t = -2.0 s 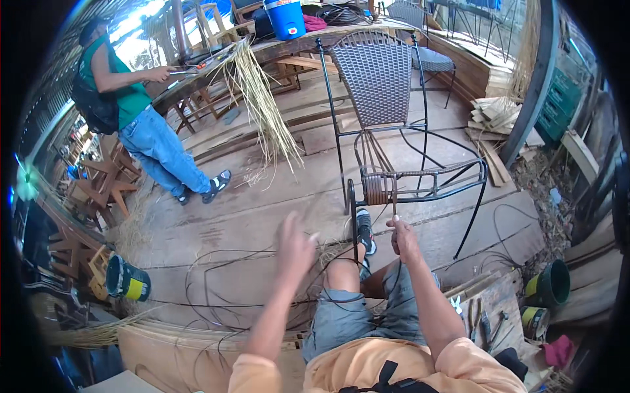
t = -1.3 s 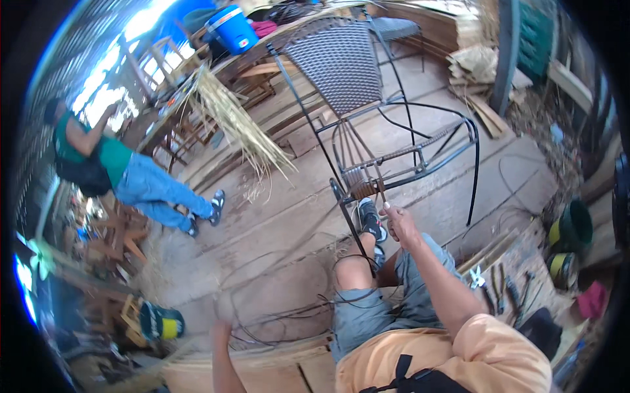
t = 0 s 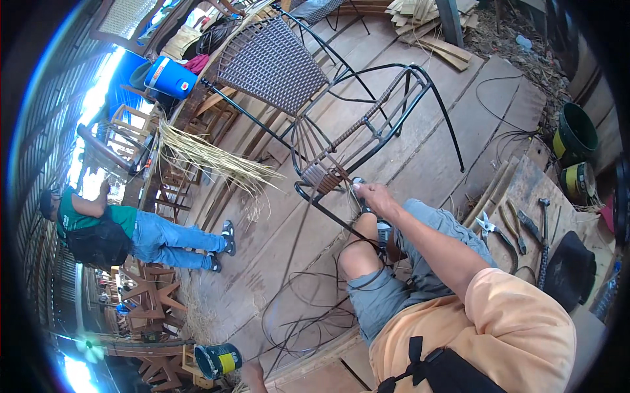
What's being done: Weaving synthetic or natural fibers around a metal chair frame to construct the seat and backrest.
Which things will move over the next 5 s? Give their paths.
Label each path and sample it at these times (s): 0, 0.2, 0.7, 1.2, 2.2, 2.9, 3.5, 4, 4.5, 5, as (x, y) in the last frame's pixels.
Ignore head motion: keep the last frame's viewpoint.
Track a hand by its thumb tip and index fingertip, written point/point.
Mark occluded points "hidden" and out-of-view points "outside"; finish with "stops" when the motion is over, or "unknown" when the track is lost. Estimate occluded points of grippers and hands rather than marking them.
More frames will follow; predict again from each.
long brown weaving strip: (348, 182) (349, 181) (351, 176) (354, 186) (365, 178) (350, 181) (361, 174) (348, 169) stops
left hand: (259, 362)/(255, 368) (275, 364)/(270, 369) (344, 185)/(341, 185) (328, 224)/(319, 217) (275, 380)/(271, 380) (352, 233)/(355, 235) (335, 196)/(307, 164) (348, 182)/(316, 152) (347, 182)/(326, 159) (348, 181)/(324, 158)
right hand: (356, 185)/(362, 200) (356, 185)/(361, 201) (362, 181)/(367, 196) (361, 180)/(366, 195) (366, 183)/(369, 197) (359, 186)/(365, 202) (358, 170)/(360, 171) (339, 167)/(333, 162) (337, 159)/(328, 158) (341, 159)/(330, 158)

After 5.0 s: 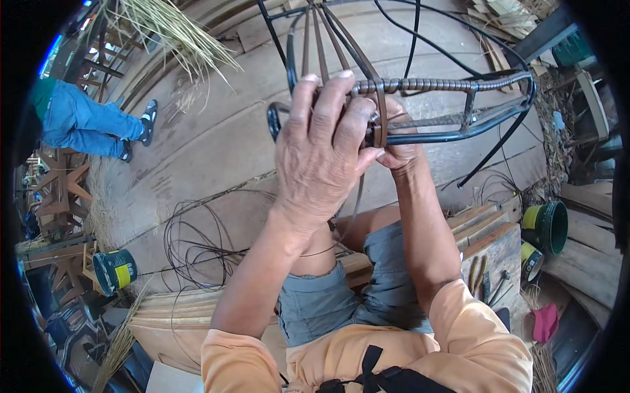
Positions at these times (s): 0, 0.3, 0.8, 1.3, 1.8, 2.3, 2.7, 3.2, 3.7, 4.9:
long brown weaving strip: (380, 130) (384, 130) (383, 129) (378, 201) (357, 162) (347, 158) (353, 132) (360, 133) (367, 140) (388, 134)
left hand: (365, 153)/(368, 104) (370, 154)/(377, 117) (368, 129)/(367, 92) (374, 141)/(366, 82) (375, 186)/(363, 177) (69, 261)/(63, 253) (356, 169)/(364, 124) (360, 151)/(367, 112) (356, 153)/(367, 111) (360, 158)/(386, 119)
right hand: (375, 113)/(355, 96) (409, 146)/(401, 139) (381, 140)/(380, 126) (356, 245)/(356, 232) (366, 161)/(354, 162) (357, 144)/(353, 170) (360, 146)/(352, 169) (376, 106)/(368, 105) (402, 137)/(378, 132) (446, 124)/(403, 103)

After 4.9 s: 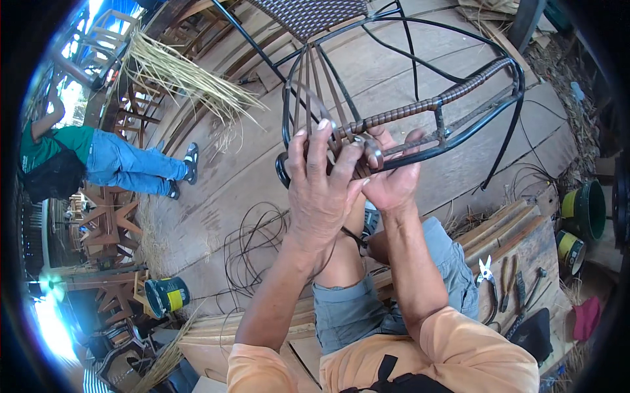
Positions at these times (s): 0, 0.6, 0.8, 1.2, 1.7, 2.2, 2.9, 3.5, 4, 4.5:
long brown weaving strip: (370, 157) (373, 148) (393, 237) (400, 197) (401, 163) (362, 162) (382, 148) (375, 164) (368, 177) (372, 159)
left hand: (355, 181)/(357, 147) (351, 165)/(377, 148) (356, 165)/(370, 144) (344, 178)/(370, 166) (333, 166)/(368, 157) (334, 167)/(360, 169) (340, 163)/(353, 175) (343, 169)/(369, 151) (328, 179)/(363, 156) (376, 176)/(386, 179)
right hand: (428, 133)/(376, 127) (382, 158)/(395, 120) (532, 300)/(553, 160) (497, 261)/(474, 252) (584, 180)/(610, 165) (475, 110)/outside (404, 151)/(410, 151) (386, 180)/(385, 182) (363, 162)/(358, 163) (374, 175)/(371, 177)

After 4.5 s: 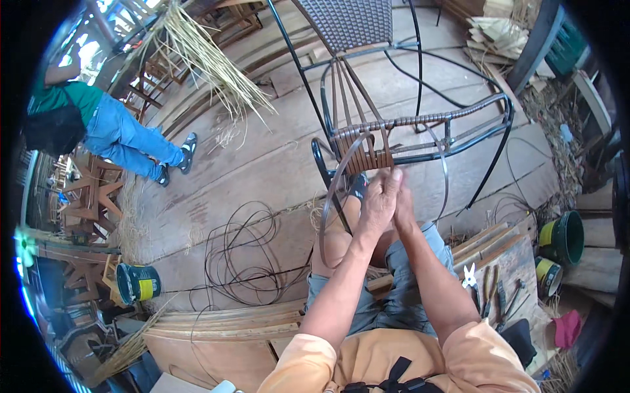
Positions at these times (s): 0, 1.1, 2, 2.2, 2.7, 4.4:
long brown weaving strip: (389, 162) (372, 164) (394, 163) stops
claw hammer with wrapped handle: (509, 307) (509, 307) (511, 325) (521, 309) (437, 255) (420, 231)
left hand: (397, 173)/(400, 179) (393, 187)/(384, 182) (394, 174)/(393, 198) stops
right hand: (386, 178)/(382, 181) (497, 318)/(503, 312) (530, 305)/(528, 305) (539, 274)/(537, 272) (441, 235)/(428, 220) (421, 211)/(412, 221)

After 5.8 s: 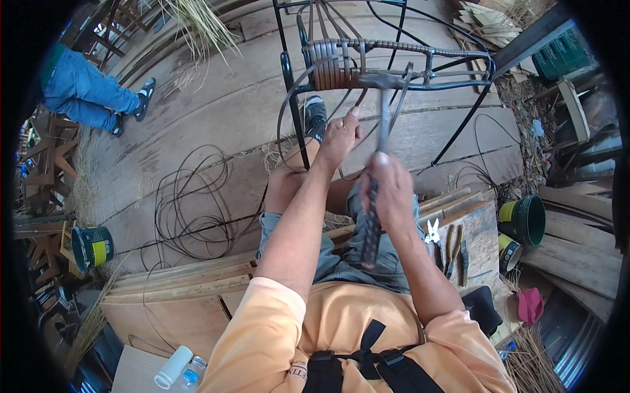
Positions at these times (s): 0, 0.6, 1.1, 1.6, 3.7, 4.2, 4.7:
long brown weaving strip: (360, 98) (352, 112) (371, 102) (347, 106) (355, 116) (359, 113) (355, 118)
claw hammer with wrapped handle: (379, 162) (454, 291) (449, 281) stops
left hand: (355, 109)/(355, 138) (350, 126)/(352, 153) (347, 131)/(352, 155) (346, 124)/(349, 151) (354, 137)/(356, 162) (355, 133)/(357, 161) (352, 137)/(354, 163)
right hand: (385, 155)/(373, 174) (455, 282)/(456, 287) (416, 122)/(397, 126) (572, 266)/(573, 262) (535, 174)/(535, 157) (583, 213)/(584, 204) (499, 99)/(498, 90)

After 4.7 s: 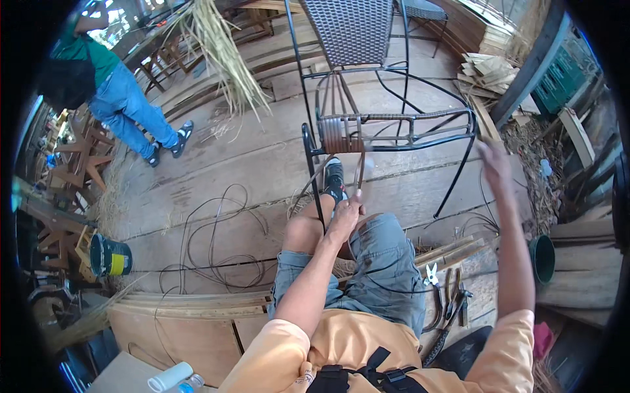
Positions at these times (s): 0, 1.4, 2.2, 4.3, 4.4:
right hand: (483, 147)/(485, 139) (498, 171)/(495, 161) (542, 186)/(539, 180) (574, 287)/(580, 282) (554, 220)/(560, 209)

